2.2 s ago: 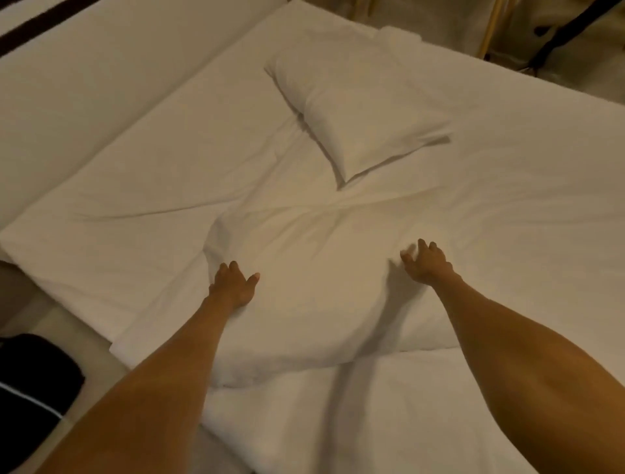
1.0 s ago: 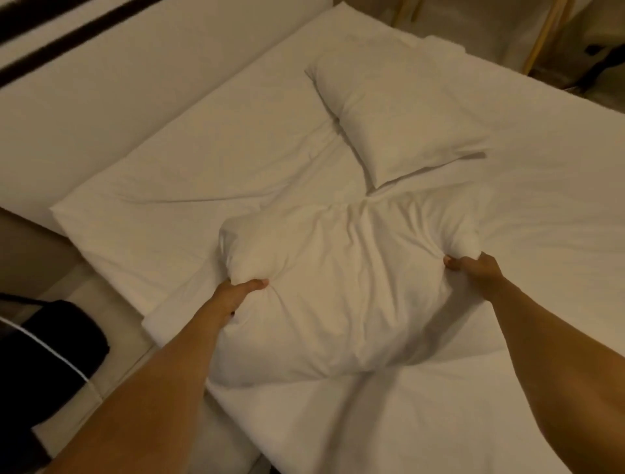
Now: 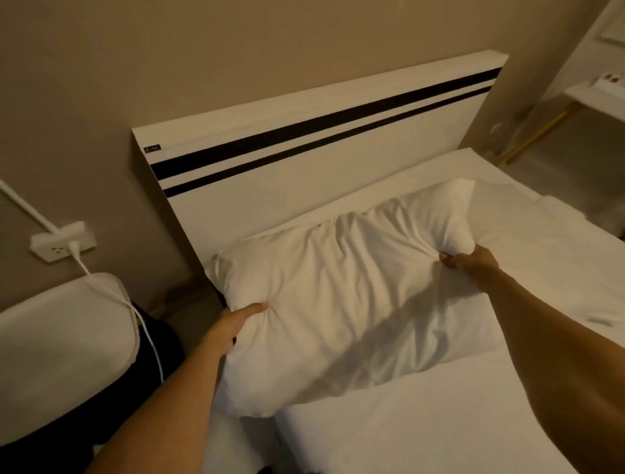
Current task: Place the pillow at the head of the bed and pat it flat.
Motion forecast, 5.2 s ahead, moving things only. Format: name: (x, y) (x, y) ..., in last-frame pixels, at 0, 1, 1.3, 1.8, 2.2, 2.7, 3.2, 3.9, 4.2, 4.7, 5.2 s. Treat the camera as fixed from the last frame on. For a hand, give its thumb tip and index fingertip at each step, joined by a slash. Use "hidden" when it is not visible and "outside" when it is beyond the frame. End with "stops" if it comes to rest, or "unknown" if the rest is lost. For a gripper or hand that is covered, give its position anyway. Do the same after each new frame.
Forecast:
white pillow: (353, 301) (327, 245) (321, 248) (315, 254) stops
left hand: (269, 297)/(244, 301) (274, 248)/(258, 260) (274, 247)/(259, 257) (268, 252)/(242, 262) (279, 227)/(261, 221) (281, 237)/(265, 230) (298, 230)/(281, 222) (291, 257)/(272, 256) (313, 242)/(297, 233) (282, 261)/(263, 254) (306, 195)/(288, 186)
right hand: (438, 255)/(462, 247) (373, 200)/(387, 198) (365, 201)/(377, 200) (364, 206)/(373, 204) (323, 200)/(325, 191) (335, 209)/(333, 202) (330, 212)/(328, 201) (381, 222)/(386, 213) (328, 225)/(323, 216) (377, 223)/(384, 215) (377, 182)/(385, 175)

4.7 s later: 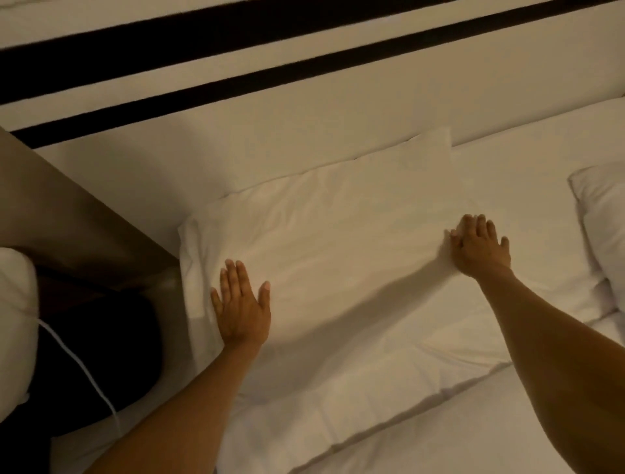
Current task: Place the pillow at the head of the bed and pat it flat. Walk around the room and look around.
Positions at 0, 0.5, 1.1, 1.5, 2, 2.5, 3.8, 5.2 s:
left hand: (264, 284)/(236, 264) (308, 182)/(275, 152) unknown
right hand: (457, 233)/(472, 216) (501, 168)/(520, 147) unknown

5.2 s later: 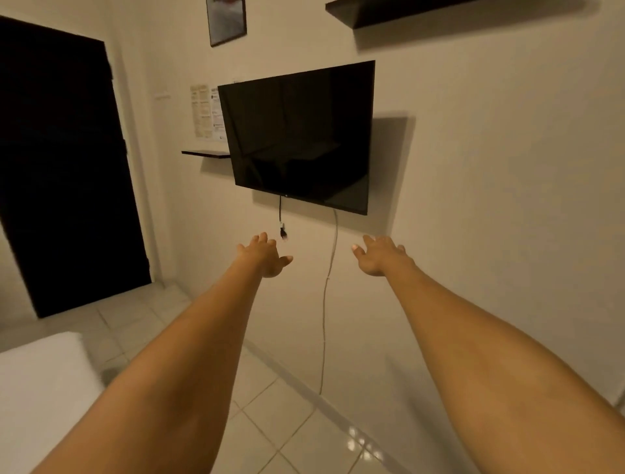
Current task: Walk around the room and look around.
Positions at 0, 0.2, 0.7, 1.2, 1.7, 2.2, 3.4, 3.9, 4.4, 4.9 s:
left hand: (290, 257)/(270, 238) (267, 245)/(246, 230) (213, 228)/(189, 218) (143, 215)/(120, 206) (108, 201)/(88, 194) (79, 188)/(57, 182) outside outside outside outside
right hand: (355, 246)/(367, 235) (318, 229)/(327, 219) (257, 209)/(261, 203) (187, 200)/(193, 197) (149, 188)/(155, 184) (117, 179)/(120, 176) (9, 177)/(8, 177) outside outside outside

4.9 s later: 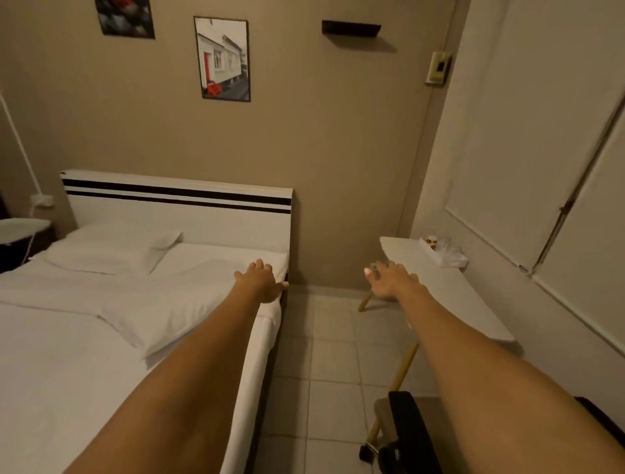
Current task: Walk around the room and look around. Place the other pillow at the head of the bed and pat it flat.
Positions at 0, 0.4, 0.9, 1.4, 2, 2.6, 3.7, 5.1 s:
white pillow: (176, 303) (176, 303) (176, 303) (176, 303) (176, 303) (176, 303) (201, 294) (225, 239)
left hand: (285, 282)/(266, 262) (247, 257)/(228, 247) (224, 242)/(206, 240) (220, 230)/(201, 231) (193, 233)/(175, 238) (187, 262)/(176, 275) (191, 303)/(200, 326) (202, 246)/(203, 264)
right hand: (366, 270)/(379, 263) (315, 239)/(325, 234) (271, 216)/(276, 213) (257, 204)/(259, 203) (219, 207)/(218, 206) (188, 228)/(183, 229) (180, 275)/(178, 280) (230, 227)/(233, 227)

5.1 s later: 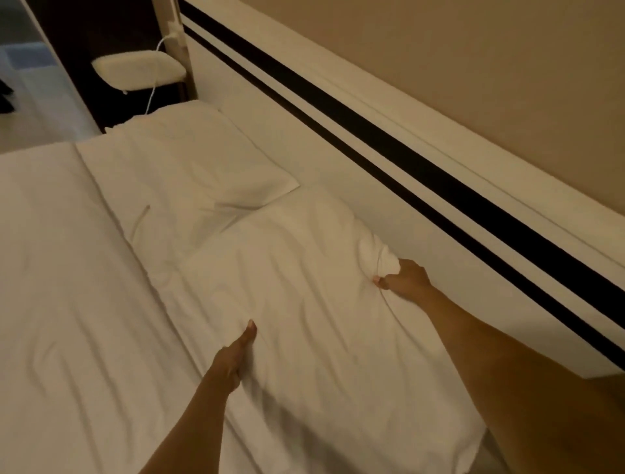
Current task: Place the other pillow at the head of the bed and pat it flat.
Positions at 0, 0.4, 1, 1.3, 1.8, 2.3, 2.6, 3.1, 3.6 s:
white pillow: (327, 332) (327, 316) (323, 329) (324, 320) stops
left hand: (256, 319)/(256, 336) (263, 302)/(257, 320) (262, 326)/(255, 337) (258, 301)/(234, 300) (333, 262)/(333, 244) (316, 250)/(317, 235) (312, 252)/(313, 233) (287, 289)/(289, 266) (293, 296)/(293, 275)
right hand: (372, 280)/(388, 271) (361, 262)/(376, 255) (370, 274)/(380, 263) (372, 276)/(385, 266) (361, 288)/(374, 275) (389, 315)/(404, 306) (396, 316)/(416, 307) (347, 346)/(361, 333) (326, 342)/(346, 331)

